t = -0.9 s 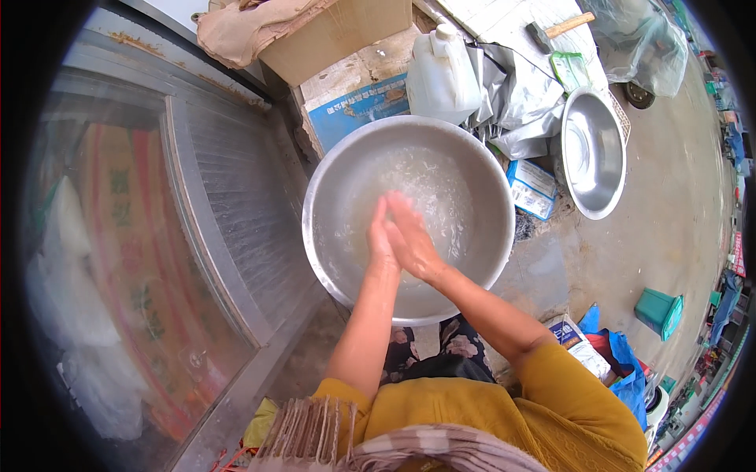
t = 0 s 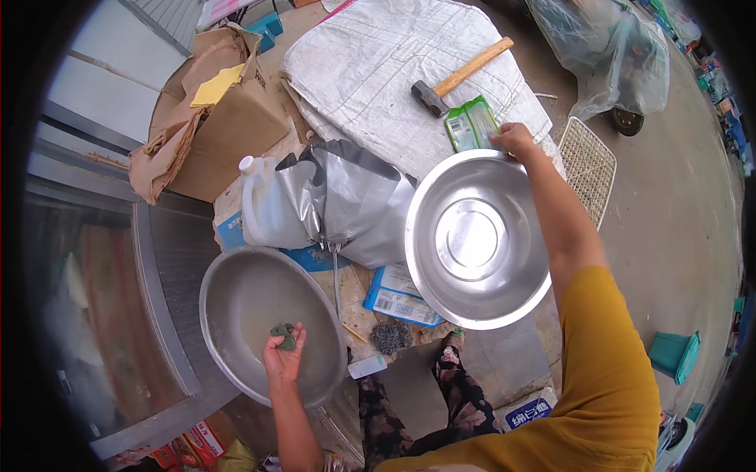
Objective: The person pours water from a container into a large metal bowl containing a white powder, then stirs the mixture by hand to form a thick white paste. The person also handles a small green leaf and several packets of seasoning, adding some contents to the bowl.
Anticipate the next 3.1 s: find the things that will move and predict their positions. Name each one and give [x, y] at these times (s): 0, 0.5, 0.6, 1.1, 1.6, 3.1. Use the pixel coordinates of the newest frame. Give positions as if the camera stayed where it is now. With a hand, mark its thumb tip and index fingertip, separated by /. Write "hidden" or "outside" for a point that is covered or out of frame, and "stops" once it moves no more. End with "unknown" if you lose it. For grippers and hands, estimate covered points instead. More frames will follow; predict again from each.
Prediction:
green and white packet: [471, 125] [331, 265] [288, 326] [266, 353] [393, 270] [316, 314]
small shiny steel bowl: [482, 238] [470, 253] stops
small green scouring pad: [283, 336] [294, 314] [294, 317] [259, 331] [272, 331] hidden
left hand: [281, 337]/[281, 327] [291, 319]/[284, 300] [286, 319]/[283, 303] [240, 328]/[251, 312] [249, 326]/[266, 312] [246, 325]/[265, 310]
right hand: [491, 137]/[498, 138] [383, 255]/[381, 237] [333, 321]/[321, 312] [300, 358]/[290, 350] [414, 288]/[411, 277] [225, 343]/[230, 335]

